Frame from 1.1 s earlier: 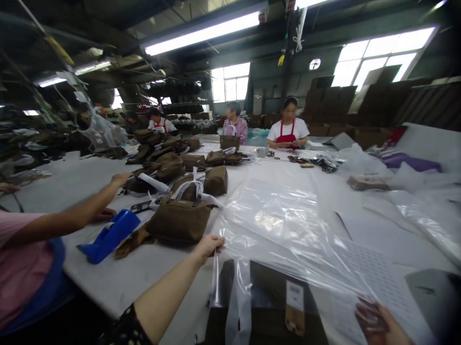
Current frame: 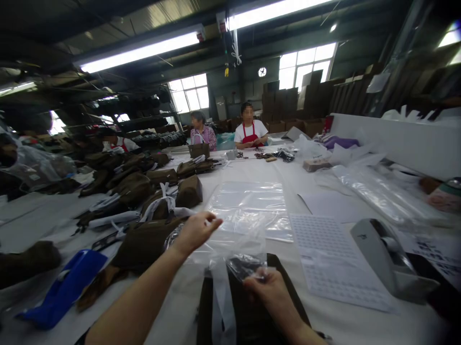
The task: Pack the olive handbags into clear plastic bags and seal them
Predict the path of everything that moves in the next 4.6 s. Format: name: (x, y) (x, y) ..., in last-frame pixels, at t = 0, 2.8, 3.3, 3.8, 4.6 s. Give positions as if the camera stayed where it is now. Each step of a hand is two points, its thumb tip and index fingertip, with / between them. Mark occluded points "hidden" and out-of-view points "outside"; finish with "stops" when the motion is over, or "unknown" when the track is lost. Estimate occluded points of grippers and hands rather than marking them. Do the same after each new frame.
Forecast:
clear plastic bag: (227, 240) hidden (246, 290) (245, 287) (255, 298)
olive handbag: (252, 307) (252, 307) (251, 318) (247, 311) (251, 308)

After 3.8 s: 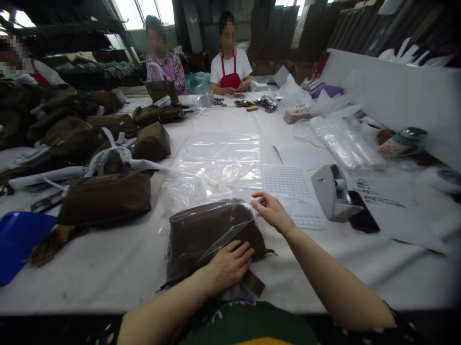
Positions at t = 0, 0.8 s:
clear plastic bag: (209, 228) (216, 236)
left hand: (249, 269)/(257, 261) (247, 241)/(244, 247)
right hand: (251, 203)/(251, 199) (265, 219)/(265, 219)

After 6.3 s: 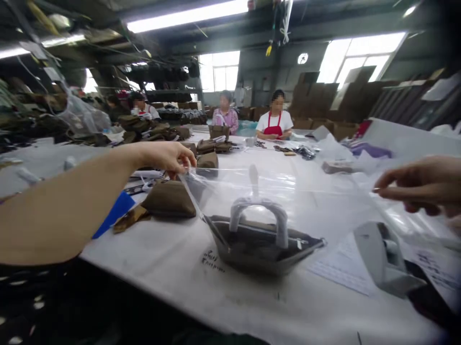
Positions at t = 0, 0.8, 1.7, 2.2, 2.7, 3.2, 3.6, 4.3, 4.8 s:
clear plastic bag: (270, 216) (253, 221) (254, 230) (253, 199) (252, 220) (253, 253) (242, 255) stops
olive handbag: (261, 244) (255, 242) (246, 248) (253, 216) (255, 210) (255, 229) (251, 225) stops
white sticker sheet: (339, 257) (339, 257) (339, 257) (339, 257) (339, 257) (339, 257) (339, 257) (334, 238) (338, 238)
left hand: (182, 173)/(194, 169) (181, 168)/(194, 164) (181, 201)/(193, 192) (189, 153)/(195, 156) (210, 209)/(209, 215) (204, 249)/(205, 257) (247, 240)/(253, 243) (315, 242)/(302, 233) (322, 244)/(319, 245)
right hand: (370, 191)/(373, 191) (259, 217)/(264, 214) (316, 198)/(303, 195) (310, 154)/(312, 155) (307, 229)/(308, 234) (310, 285)/(305, 295) (350, 292)/(338, 287) (354, 280)/(349, 279) (334, 254)/(332, 253)

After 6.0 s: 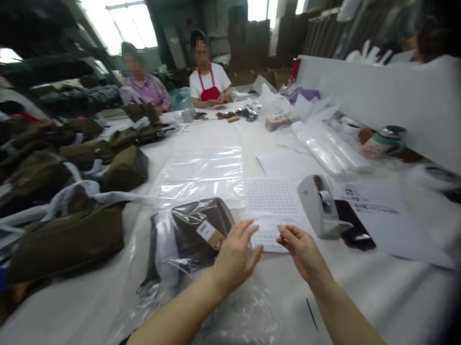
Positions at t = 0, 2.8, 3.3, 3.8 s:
clear plastic bag: (194, 273) (68, 191) (165, 203) (194, 250)
olive handbag: (189, 240) hidden (153, 233) (179, 283)

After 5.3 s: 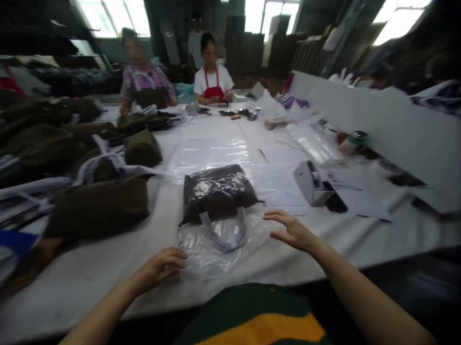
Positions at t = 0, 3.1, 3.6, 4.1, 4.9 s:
clear plastic bag: (220, 218) (224, 219) (230, 213) (224, 212) (220, 225)
olive handbag: (218, 194) (215, 202) (221, 191) (223, 200) (218, 214)
left hand: (176, 278)/(179, 278) (216, 220)/(213, 212) (219, 239)/(227, 226) (209, 258)/(216, 256) (230, 243)/(217, 225)
right hand: (266, 239)/(259, 226) (216, 196)/(217, 188) (267, 232)/(258, 235) (261, 229)/(257, 231) (242, 240)/(235, 230)

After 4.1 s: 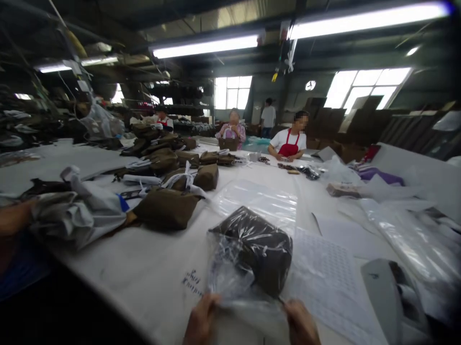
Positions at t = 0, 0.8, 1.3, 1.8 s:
clear plastic bag: (250, 261) (241, 273) (239, 259) (240, 259)
olive handbag: (254, 247) (244, 260) (242, 251) (243, 251)
left hand: (217, 302)/(223, 307) (243, 304)/(238, 272) (233, 287)/(235, 266) (233, 287)/(233, 263)
right hand: (287, 315)/(281, 313) (258, 309)/(254, 290) (455, 330)/outside outside

